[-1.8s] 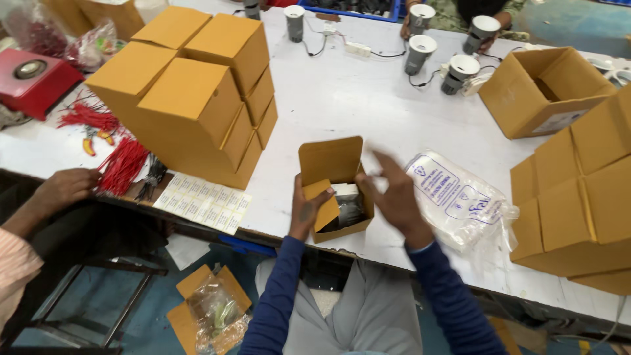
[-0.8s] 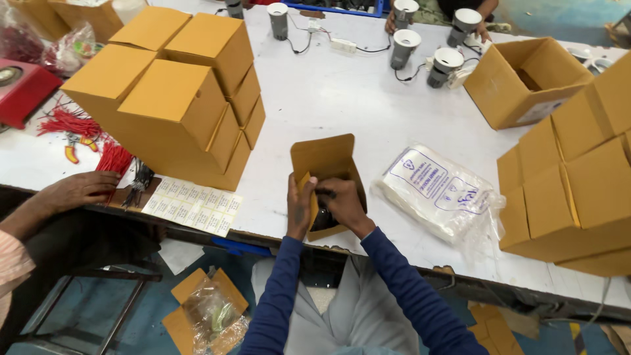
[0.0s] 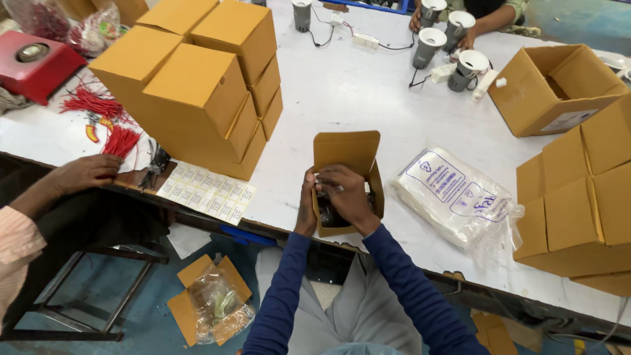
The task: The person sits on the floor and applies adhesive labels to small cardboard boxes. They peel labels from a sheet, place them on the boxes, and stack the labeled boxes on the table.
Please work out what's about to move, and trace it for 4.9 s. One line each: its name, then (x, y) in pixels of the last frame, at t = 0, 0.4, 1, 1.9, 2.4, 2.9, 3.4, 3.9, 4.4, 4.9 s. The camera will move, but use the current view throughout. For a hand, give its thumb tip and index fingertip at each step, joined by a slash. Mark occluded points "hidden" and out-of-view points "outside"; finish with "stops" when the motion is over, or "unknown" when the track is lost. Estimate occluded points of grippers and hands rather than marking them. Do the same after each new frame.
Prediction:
small cardboard box: (348, 187) (346, 186) (347, 197) (344, 211) (349, 210) (336, 202) (330, 206) (331, 204) (337, 209) (336, 201)
left hand: (308, 177)/(320, 165) (295, 177)/(315, 167) (330, 181)/(321, 169) (326, 189)/(331, 184) (338, 233)/(343, 206) (339, 236)/(345, 216) (335, 234)/(336, 223) (339, 253)/(339, 211) (352, 222)/(339, 173) (361, 218)/(344, 170)
right hand: (321, 185)/(317, 175) (316, 199)/(314, 194) (338, 211)/(326, 195) (366, 223)/(354, 210) (363, 222)/(359, 211) (355, 219)/(362, 202) (365, 238)/(360, 208) (374, 234)/(357, 212) (375, 228)/(361, 210) (367, 220)/(362, 198)

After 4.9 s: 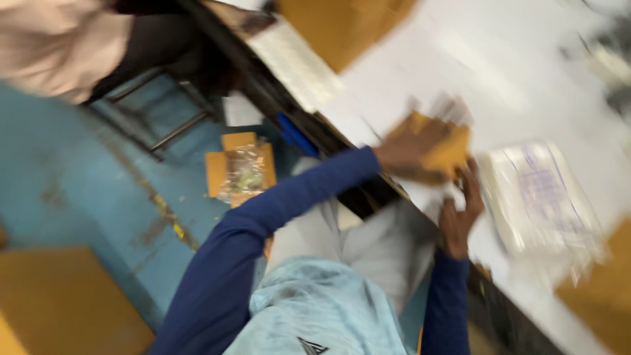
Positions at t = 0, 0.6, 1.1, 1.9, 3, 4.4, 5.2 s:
small cardboard box: (434, 148) (429, 151) (433, 148) (449, 158) stops
sheet of adhesive labels: (296, 65) (296, 65) (296, 65) (296, 65) (296, 65) (374, 205) (423, 202)
left hand: (445, 180)/(461, 122) (408, 168)/(406, 110) (410, 163)/(409, 109) (423, 192)/(418, 110) (415, 177)/(409, 103) (379, 178)/(382, 175) (435, 179)/(443, 183)
right hand: (450, 186)/(462, 161) (416, 171)/(437, 129) (412, 174)/(441, 125) (409, 171)/(429, 116) (473, 195)/(469, 183) (432, 228)/(437, 215) (441, 200)/(475, 192)

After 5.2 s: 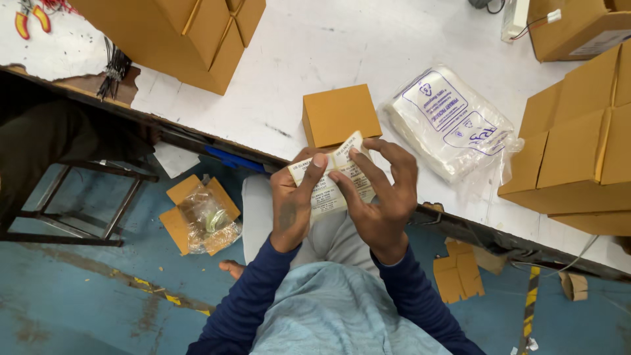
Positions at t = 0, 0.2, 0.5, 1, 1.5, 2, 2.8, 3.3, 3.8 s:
small cardboard box: (340, 117) (340, 117) (340, 117) (340, 117) (340, 117) (340, 117) (340, 117) (340, 117) (349, 130)
sheet of adhesive labels: (332, 179) (321, 186) (320, 215) (349, 209) (346, 215) (347, 224) (302, 195) (296, 198) (302, 200)
white printed label: hidden hidden hidden (353, 166) (381, 171) (337, 174) (332, 106) stops
left hand: (321, 158)/(336, 156) (328, 169)/(323, 149) (326, 194)/(321, 177) (344, 198)/(343, 178) (338, 197)/(336, 174) (338, 210)/(338, 185) (314, 150)/(305, 103) (311, 154)/(321, 110) (314, 159)/(320, 111)
right hand: (335, 174)/(355, 153) (331, 175)/(342, 159) (338, 204)/(342, 197) (351, 185)/(358, 170) (390, 176)/(398, 170) (362, 186)/(381, 170) (342, 98)/(343, 112) (341, 101)/(343, 114) (331, 105)/(367, 88)

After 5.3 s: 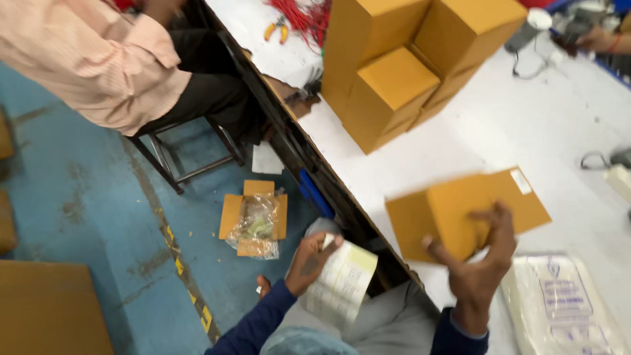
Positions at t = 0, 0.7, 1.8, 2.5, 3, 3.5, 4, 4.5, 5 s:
small cardboard box: (441, 219) (526, 292) (526, 292) (526, 292) (526, 292) (526, 292) (517, 284) (501, 276) (517, 246)
sheet of adhesive labels: (341, 279) (432, 317) (427, 291) (413, 293) (410, 288) (382, 291) (399, 273) (396, 282) (366, 291)
white printed label: hidden hidden hidden (449, 291) (484, 264) (466, 245) (466, 246) (469, 242) (501, 211)
left hand: (338, 242)/(339, 251) (450, 288)/(448, 287) (428, 264)/(424, 258) (424, 260)/(419, 244) (422, 261)/(437, 234) (415, 264)/(451, 231) (401, 254)/(446, 236) (413, 261)/(435, 221) (370, 278)/(372, 268)
right hand: (432, 240)/(469, 222) (455, 306)/(475, 297) (461, 290)/(475, 276) (445, 291)/(458, 281) (488, 257)/(490, 258) (468, 237)/(471, 236) (458, 238)/(520, 242) (483, 246)/(505, 240) (464, 210)/(505, 216)

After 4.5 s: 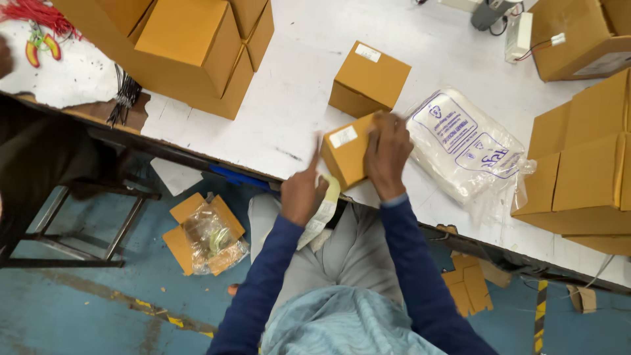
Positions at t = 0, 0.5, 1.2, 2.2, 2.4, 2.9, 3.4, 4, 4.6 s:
small cardboard box: (355, 150) (365, 114) (366, 97) stops
small cardboard box: (189, 41) (189, 41) (192, 41) (340, 174) (340, 174) (340, 174) (340, 174) (338, 170) (356, 147)
sheet of adhesive labels: (321, 209) (308, 233) (290, 236) (340, 224) (336, 225) (306, 234) (323, 211) (325, 219) (294, 217)
white printed label: (343, 136) (351, 91) (354, 58) stops
white printed label: hidden hidden hidden hidden hidden (337, 158) (324, 158) (322, 162) (339, 132)
left hand: (325, 182)/(314, 137) (304, 221)/(301, 212) (285, 230)/(286, 232) (302, 191)/(321, 213) (307, 193)/(322, 219) (314, 195)/(311, 187) (320, 193)/(317, 154) (324, 196)/(316, 162) (285, 205)/(277, 193)
right hand: (361, 130)/(373, 112) (333, 111)/(366, 92) (210, 77)/(214, 20) (328, 218)/(333, 197) (326, 216)/(330, 206) (344, 143)/(348, 144) (334, 142)/(336, 141) (326, 150)/(355, 125) (322, 174)/(342, 138)

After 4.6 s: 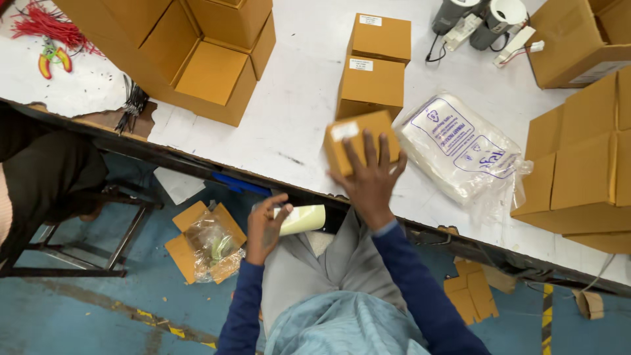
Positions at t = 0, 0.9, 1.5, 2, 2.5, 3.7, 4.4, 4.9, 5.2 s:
small cardboard box: (361, 144) (374, 113) stops
small cardboard box: (215, 81) (256, 95) (305, 136) (300, 137) stops
sheet of adhesive labels: (300, 219) (253, 264) (315, 238) (358, 255) (389, 249) (339, 190) (285, 222) (286, 210) (289, 200)
white printed label: (344, 131) (359, 94) stops
white printed label: hidden hidden hidden (341, 238) (379, 239) (330, 184) (280, 124) (279, 130) (279, 131)
left hand: (290, 208)/(283, 196) (235, 250)/(238, 250) (299, 212)/(298, 213) (347, 261)/(346, 251) (384, 256)/(380, 239) (341, 198)/(338, 184) (281, 177)/(254, 140) (290, 161)/(273, 134) (288, 161)/(275, 138)
right hand: (328, 176)/(346, 140) (250, 109)/(248, 62) (293, 140)/(299, 112) (366, 242)/(365, 226) (380, 250)/(388, 232) (341, 181)/(344, 174) (290, 112)/(290, 117) (290, 121)/(294, 128) (287, 123)/(301, 125)

